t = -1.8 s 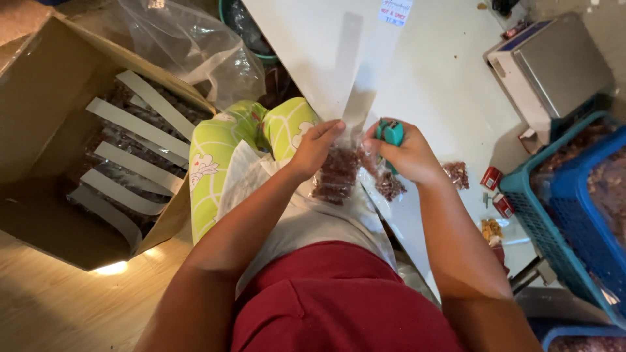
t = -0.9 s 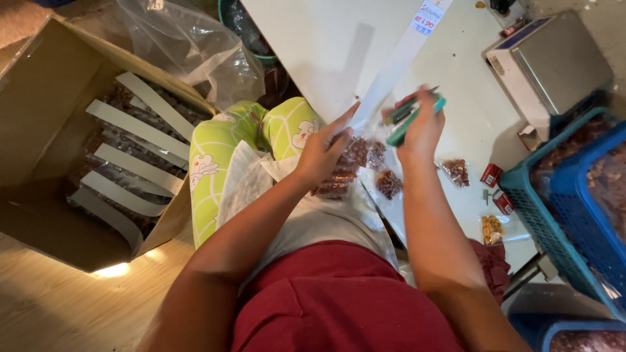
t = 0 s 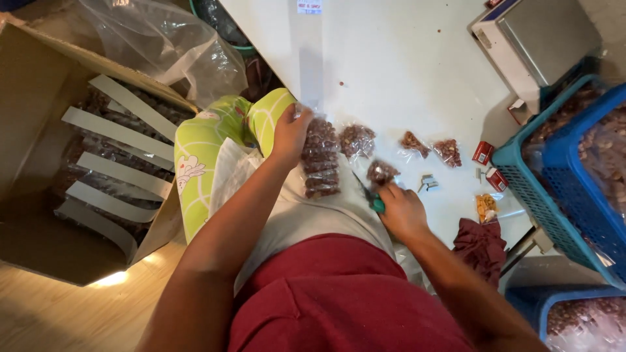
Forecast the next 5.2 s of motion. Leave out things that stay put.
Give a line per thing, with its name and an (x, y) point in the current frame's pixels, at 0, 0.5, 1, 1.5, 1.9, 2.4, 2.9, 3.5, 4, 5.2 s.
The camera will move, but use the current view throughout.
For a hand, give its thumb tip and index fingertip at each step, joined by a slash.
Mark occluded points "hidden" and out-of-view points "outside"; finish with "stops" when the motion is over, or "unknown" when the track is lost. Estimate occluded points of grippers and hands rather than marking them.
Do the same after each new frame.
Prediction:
teal stapler: (378, 202) (386, 110) (392, 95) (386, 95) (377, 159) (382, 93) (400, 85) (384, 72) (412, 100) (391, 76)
labelled cardboard strip with snack packets: (315, 112) (341, 105) (349, 101) (357, 106) (310, 106) (339, 100) (340, 98) (324, 104) (327, 109) (351, 112)
small clear packet of nuts: (381, 173) (335, 135) (336, 139) (353, 142) (313, 127) hidden hidden hidden hidden hidden
small clear packet of nuts: (357, 140) (357, 140) (357, 140) (355, 141) (355, 141) (332, 120) (333, 125) (328, 115) (325, 121) hidden
small clear packet of nuts: hidden hidden hidden hidden hidden (368, 142) (368, 142) (368, 142) (368, 111) (356, 117)
left hand: (313, 113)/(310, 106) (328, 108)/(337, 118) (334, 119)/(341, 94) (335, 124)/(338, 97) (301, 108)/(305, 103) (324, 96)/(333, 91) (332, 99)/(335, 75) (313, 97)/(308, 84) (327, 88)/(318, 82) (346, 103)/(351, 79)
right hand: (379, 206)/(379, 192) (357, 120)/(363, 111) (416, 53)/(391, 73) (411, 56)/(395, 67) (380, 167)/(375, 151) (354, 101)/(362, 98) (410, 42)/(394, 66) (358, 82)/(374, 78) (386, 98)/(389, 100) (426, 34)/(404, 41)

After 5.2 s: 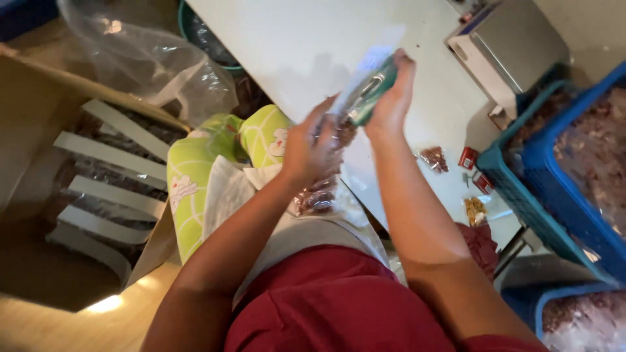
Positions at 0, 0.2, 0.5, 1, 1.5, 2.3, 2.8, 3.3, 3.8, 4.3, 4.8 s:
teal stapler: (373, 92) (428, 125) (417, 156) (397, 149) (371, 102) (372, 72) (465, 149) (443, 146) (420, 140) (389, 75) (380, 63)
labelled cardboard strip with snack packets: (337, 127) (309, 128) (310, 124) (304, 123) (326, 120) (336, 131) (315, 117) (310, 120) (310, 119) (333, 124) (331, 127)
small clear packet of nuts: (342, 132) (312, 123) (313, 124) (306, 122) hidden hidden hidden hidden hidden hidden hidden
small clear packet of nuts: hidden (400, 152) (396, 150) (374, 148) (327, 129) (344, 118) (319, 110) (313, 112) (313, 110) hidden hidden
small clear packet of nuts: (432, 159) (432, 159) (432, 159) (432, 159) (432, 159) (432, 159) (438, 151) (420, 141) (399, 133) (335, 111) (334, 112)
left hand: (332, 119)/(335, 96) (306, 103)/(295, 94) (307, 96)/(305, 88) (302, 93)/(290, 87) (322, 90)/(324, 85) (337, 103)/(341, 68) (318, 88)/(312, 83) (308, 86)/(299, 85) (308, 86)/(301, 69) (333, 75)/(346, 70) (329, 84)/(332, 68)
right hand: (401, 52)/(382, 60) (413, 134)/(419, 131) (401, 157)/(412, 155) (398, 156)/(395, 145) (343, 115)/(348, 103) (413, 33)/(384, 50) (454, 148)/(458, 143) (425, 140)/(434, 147) (414, 149)/(418, 142) (348, 79)/(367, 74) (337, 79)/(363, 70)

